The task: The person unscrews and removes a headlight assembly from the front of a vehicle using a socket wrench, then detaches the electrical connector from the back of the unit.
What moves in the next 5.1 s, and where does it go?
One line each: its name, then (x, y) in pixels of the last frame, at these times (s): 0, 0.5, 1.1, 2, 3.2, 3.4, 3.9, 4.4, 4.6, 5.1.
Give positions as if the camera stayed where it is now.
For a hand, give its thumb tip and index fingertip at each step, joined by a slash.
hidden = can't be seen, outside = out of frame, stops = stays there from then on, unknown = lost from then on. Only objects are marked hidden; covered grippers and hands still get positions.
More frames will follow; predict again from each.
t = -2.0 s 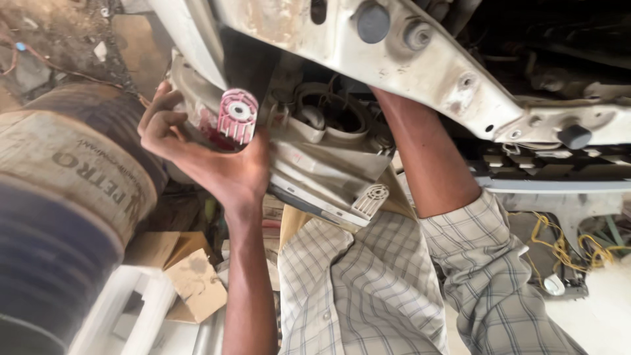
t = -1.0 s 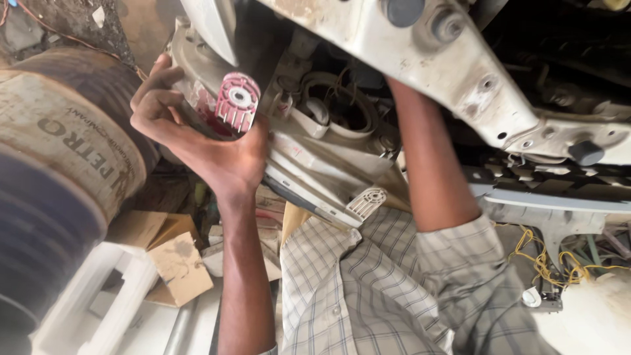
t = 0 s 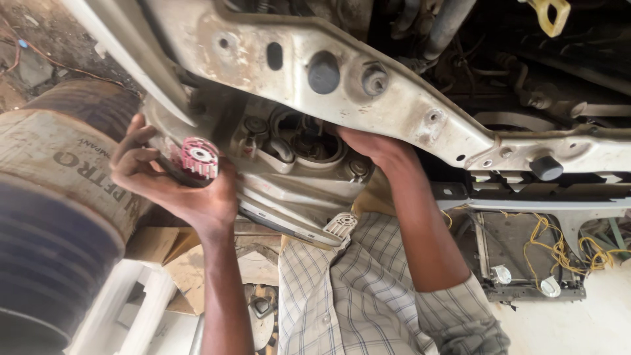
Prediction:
headlight assembly with pink mounting tab: (264, 173) (255, 170) (229, 162) (245, 173) (252, 179) (246, 195) (240, 197) (235, 189) (234, 183) (225, 190)
left hand: (213, 148)/(156, 152) (211, 144)/(148, 146) (203, 141)/(131, 145) (211, 142)/(139, 157) (212, 139)/(128, 147) (211, 161)/(123, 149) (224, 152)/(108, 160) (215, 157)/(98, 160) (213, 154)/(87, 154) (205, 147)/(113, 158)
right hand: (326, 113)/(331, 99) (330, 128)/(343, 99) (300, 118)/(303, 72) (323, 138)/(329, 120) unknown

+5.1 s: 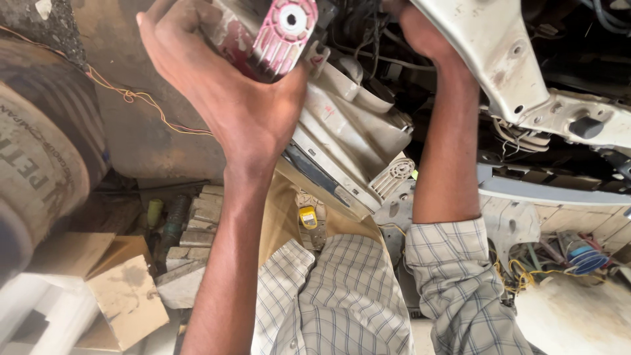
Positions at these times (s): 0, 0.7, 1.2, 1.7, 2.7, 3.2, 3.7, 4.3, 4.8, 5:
headlight assembly with pink mounting tab: (314, 97) (326, 90) (337, 89) (342, 85) (327, 103) (319, 112) (318, 114) (322, 109) (310, 101) (314, 104)
left hand: (293, 46)/(203, 13) (293, 36)/(217, 24) (299, 40)/(215, 7) (323, 35)/(232, 17) unknown
right hand: (395, 3)/(402, 5) (410, 16)/(422, 1) (397, 26)/(417, 10) outside unknown

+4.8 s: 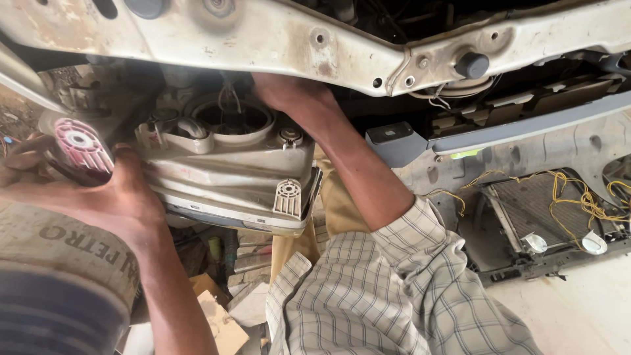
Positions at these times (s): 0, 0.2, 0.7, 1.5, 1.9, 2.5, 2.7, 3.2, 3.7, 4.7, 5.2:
headlight assembly with pink mounting tab: (187, 158) (191, 159) (186, 161) (185, 163) (185, 165) (186, 165) (186, 156) (186, 143) (183, 139) (173, 152) (151, 156)
left hand: (118, 141)/(45, 150) (124, 141)/(46, 152) (119, 144)/(33, 149) (124, 123)/(48, 159) (111, 135)/(38, 169) (105, 133)/(33, 165) (102, 134)/(30, 161) (116, 120)/(52, 151) (110, 118)/(60, 147) (116, 148)/(65, 169) (111, 156)/(46, 172)
right hand: (262, 69)/(259, 64) (256, 62)/(252, 55) (270, 72)/(272, 59) (282, 77)/(285, 60) (305, 77)/(296, 66) (304, 90)/(307, 74) (304, 86)/(314, 66) (338, 106)/(334, 97) (332, 86)/(335, 76) (321, 62)/(331, 50) (346, 52)/(352, 34)

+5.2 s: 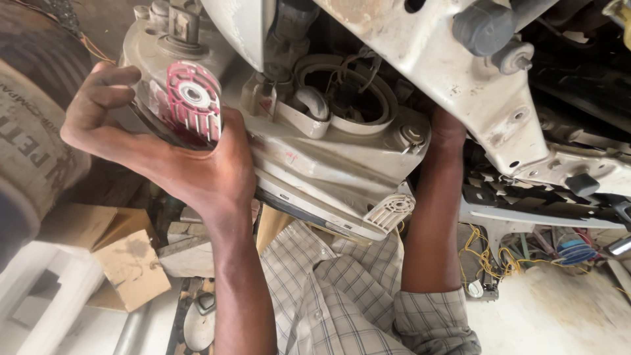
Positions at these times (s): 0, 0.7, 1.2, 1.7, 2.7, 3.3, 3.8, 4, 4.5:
left hand: (215, 105)/(132, 105) (219, 112)/(131, 99) (223, 110)/(136, 111) (231, 90)/(143, 102) (224, 100)/(137, 98) (225, 114)/(138, 100) (219, 115)/(141, 103) (216, 109)/(142, 103) (215, 106)/(122, 97)
right hand: (448, 71)/(454, 52) (446, 61)/(450, 37) (418, 81)/(435, 58) (424, 87)/(432, 69) (430, 66)/(448, 47) (419, 66)/(442, 40) (428, 66)/(441, 52) (424, 67)/(439, 53) (426, 69)/(450, 47)

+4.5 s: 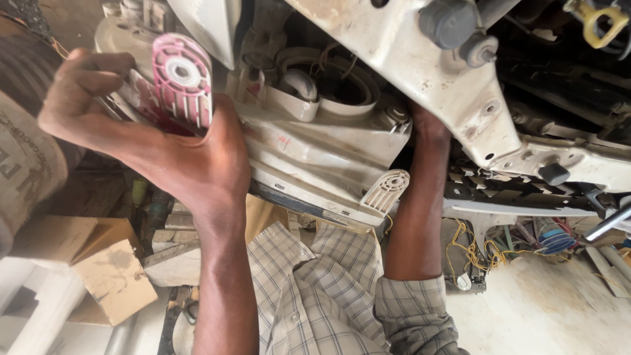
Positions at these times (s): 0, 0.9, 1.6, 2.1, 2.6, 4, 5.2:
headlight assembly with pink mounting tab: (268, 122) (266, 122) (269, 125) (274, 135) (240, 161) (251, 160) (252, 154)
left hand: (205, 99)/(111, 86) (203, 113)/(126, 96) (192, 91)/(115, 78) (201, 115)/(136, 106) (217, 114)/(123, 130) (218, 124)/(124, 111) (199, 133)/(116, 123)
right hand: (411, 71)/(433, 49) (410, 69)/(433, 51) (404, 74)/(418, 57) (399, 82)/(400, 70) (387, 60)/(384, 53) (361, 18)/outside unknown

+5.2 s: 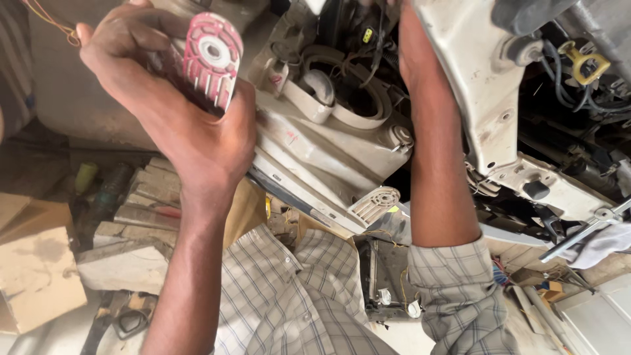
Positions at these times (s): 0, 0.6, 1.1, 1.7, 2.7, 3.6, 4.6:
headlight assembly with pink mounting tab: (281, 113) (293, 109) (291, 103) (295, 108) (296, 103) (292, 97) (306, 92)
grey electrical connector: hidden (420, 49) (419, 40) (414, 48) (404, 47) (413, 62) (403, 75)
left hand: (231, 82)/(160, 44) (230, 89)/(128, 36) (226, 91)/(137, 42) (222, 91)/(154, 40) (237, 84)/(166, 34) (238, 69)/(173, 40) (247, 66)/(188, 31)

